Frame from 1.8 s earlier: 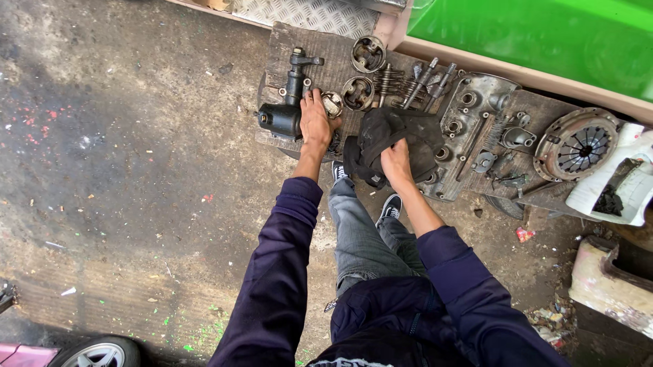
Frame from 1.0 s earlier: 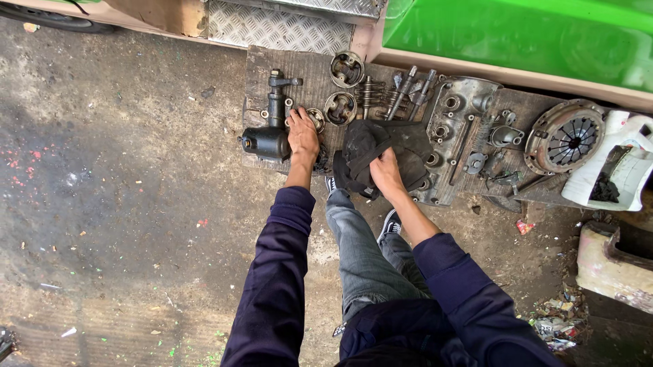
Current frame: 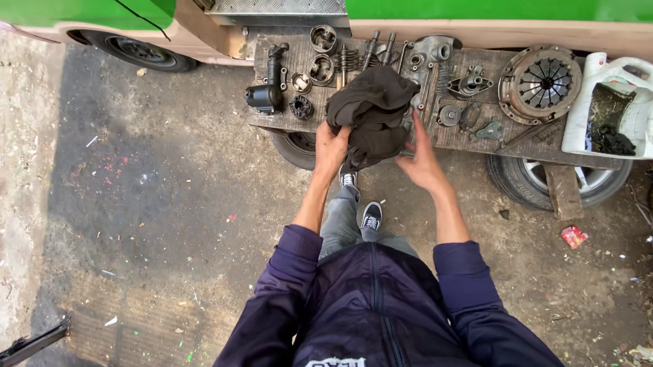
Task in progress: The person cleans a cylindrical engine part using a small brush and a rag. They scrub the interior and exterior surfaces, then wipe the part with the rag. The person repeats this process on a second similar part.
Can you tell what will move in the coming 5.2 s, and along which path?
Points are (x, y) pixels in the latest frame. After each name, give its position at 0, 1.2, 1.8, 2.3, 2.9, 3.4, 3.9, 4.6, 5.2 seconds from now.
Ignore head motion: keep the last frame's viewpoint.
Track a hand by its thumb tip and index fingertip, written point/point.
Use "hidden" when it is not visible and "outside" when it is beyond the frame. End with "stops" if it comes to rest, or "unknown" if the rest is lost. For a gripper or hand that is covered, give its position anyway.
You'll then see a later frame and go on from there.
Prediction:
dark rag: (371, 112) (312, 153) (297, 123) stops
cylindrical metal piston: (321, 69) (321, 69) (321, 69) (321, 69) (321, 69) (344, 59) (337, 56) (312, 82) (356, 81)
left hand: (351, 121)/(354, 110) (295, 156)/(299, 159) (296, 162)/(303, 158) (313, 123)/(316, 119) (321, 74)/(318, 60) (307, 72)/(310, 65) (299, 77)/(303, 79) (291, 63)/(312, 70) (338, 67)/(360, 77)
right hand: (395, 154)/(411, 112) (314, 168)/(323, 154) (311, 163)/(313, 154) (326, 118)/(325, 110) (329, 76)/(334, 45) (334, 72)/(352, 40) (321, 62)/(352, 36) (296, 91)/(326, 57) (370, 66)/(385, 47)

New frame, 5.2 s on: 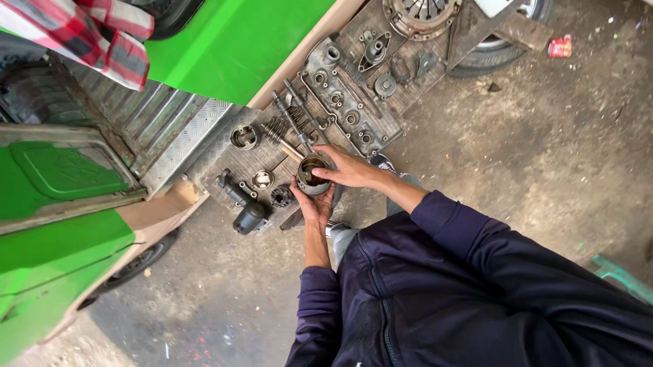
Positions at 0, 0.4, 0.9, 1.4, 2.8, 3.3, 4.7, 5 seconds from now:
cylindrical metal piston: (314, 173) (325, 170) (304, 199) (305, 206) (342, 121) (378, 85) (380, 78) (374, 83)
small wooden-handled brush: (290, 153) (290, 153) (290, 153) (303, 161) (398, 96) (465, 44) (450, 59) (445, 61)
left hand: (293, 177)/(314, 166) (304, 181)/(323, 166) (287, 213)/(302, 199) (284, 222)/(292, 212) (309, 128)/(331, 110) (345, 85)/(370, 68) (351, 66)/(370, 71) (347, 70)/(363, 80)
right hand: (317, 171)/(315, 144) (328, 159)/(323, 146) (306, 188)/(302, 183) (301, 157)/(298, 156) (412, 101)/(411, 90) (479, 47)/(477, 33) (439, 68)/(444, 60) (438, 64)/(438, 61)

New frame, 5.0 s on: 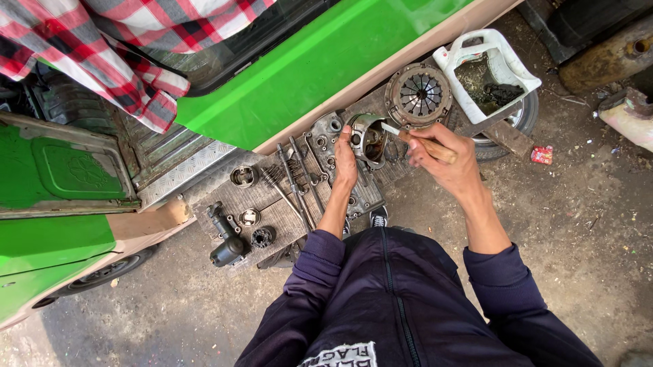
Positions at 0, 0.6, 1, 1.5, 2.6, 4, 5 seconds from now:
cylindrical metal piston: (368, 140) (359, 141) (358, 139) (355, 140) (364, 147) (355, 151) (358, 148)
small wooden-handled brush: (416, 142) (414, 142) (404, 152) (378, 158) (390, 138) (382, 156) (385, 154)
left hand: (345, 127)/(359, 136) (328, 135)/(342, 127) (325, 135)/(354, 123) (323, 137)/(350, 126) (329, 149)/(360, 138) (325, 150)/(356, 136) (325, 152)/(355, 136)
right hand: (412, 142)/(413, 139) (411, 140)/(413, 135) (398, 157)/(401, 141) (373, 177)/(376, 154) (383, 148)/(387, 153) (375, 155)/(378, 156) (377, 153)/(382, 156)

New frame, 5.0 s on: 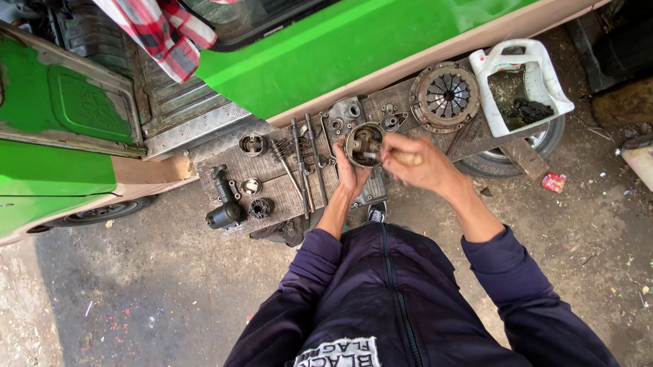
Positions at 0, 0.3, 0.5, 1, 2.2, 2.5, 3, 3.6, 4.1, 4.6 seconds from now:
cylindrical metal piston: (365, 145) (363, 146) (363, 139) (359, 136) (359, 134) (360, 139) (362, 142) (353, 136) (357, 139) (360, 143)
small wooden-handled brush: (392, 157) (391, 162) (391, 151) (387, 147) (389, 146) (384, 160) (387, 157) (381, 154) (388, 171) (387, 170)
left hand: (332, 142)/(365, 132) (331, 141)/(364, 130) (329, 138)/(359, 127) (326, 136)/(353, 124) (324, 134)/(351, 121) (324, 136)/(354, 124) (328, 137)/(361, 125) (316, 133)/(351, 118) (330, 128)/(357, 119) (334, 131)/(358, 123)
right hand: (384, 154)/(389, 158) (382, 155)/(387, 160) (383, 153)/(386, 156) (378, 148)/(382, 154) (378, 149)/(382, 156) (377, 154)/(381, 157) (377, 149)/(383, 155) (374, 162)/(377, 152) (381, 170)/(385, 168) (383, 166)/(385, 170)

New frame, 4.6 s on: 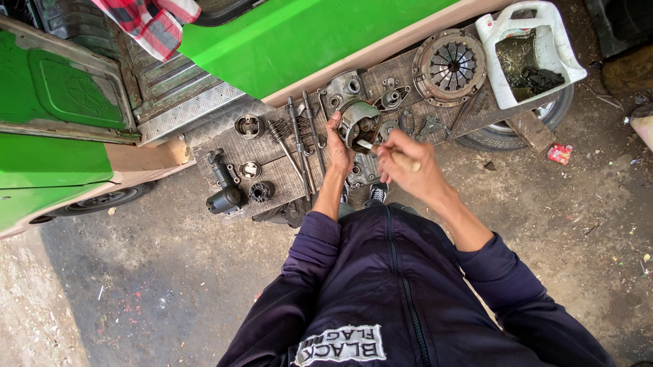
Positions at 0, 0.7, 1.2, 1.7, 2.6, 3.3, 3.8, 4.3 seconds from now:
cylindrical metal piston: (359, 125) (358, 124) (346, 120) (346, 122) (352, 119) (359, 120) stops
small wooden-handled brush: (388, 154) (390, 148) (374, 158) (390, 146) (380, 156) (389, 148) (399, 139) (394, 146)
left hand: (331, 113)/(356, 104) (326, 115)/(348, 106) (315, 115)/(338, 102) (312, 114)/(342, 98) (322, 116)/(334, 108) (329, 117)/(341, 107) (322, 120)/(335, 108) (330, 117)/(340, 107)
right hand: (383, 149)/(386, 154) (383, 144)/(384, 151) (369, 151)/(374, 155) (383, 137)/(383, 144) (375, 153)/(382, 158) (382, 148)/(387, 150) (393, 140)/(395, 145) (390, 142)/(394, 148)

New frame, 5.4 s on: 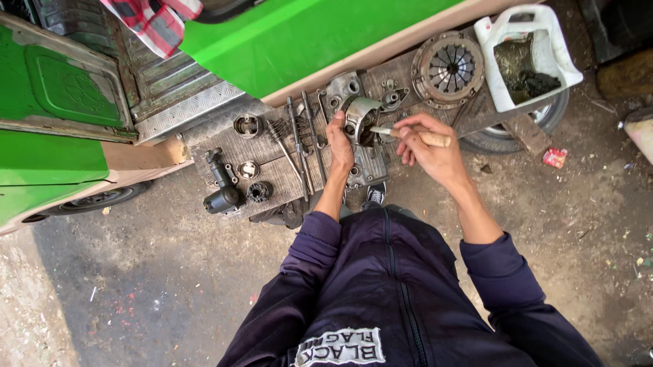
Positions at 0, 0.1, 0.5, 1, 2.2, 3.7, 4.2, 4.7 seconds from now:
small wooden-handled brush: (408, 136) (409, 136) (404, 136) (404, 139) (403, 146) (397, 142) (401, 134) (401, 149)
left hand: (337, 112)/(351, 111) (333, 114)/(346, 110) (337, 115)/(352, 120) (337, 114)/(350, 121) (346, 113)/(355, 115) (331, 116)/(342, 105) stops
right hand: (402, 130)/(396, 122) (398, 139)/(396, 130) (390, 135)/(395, 137) (389, 135)/(395, 144) (397, 137)/(398, 145) (387, 144)/(390, 141) (388, 142)/(389, 134) (387, 156)/(399, 145)

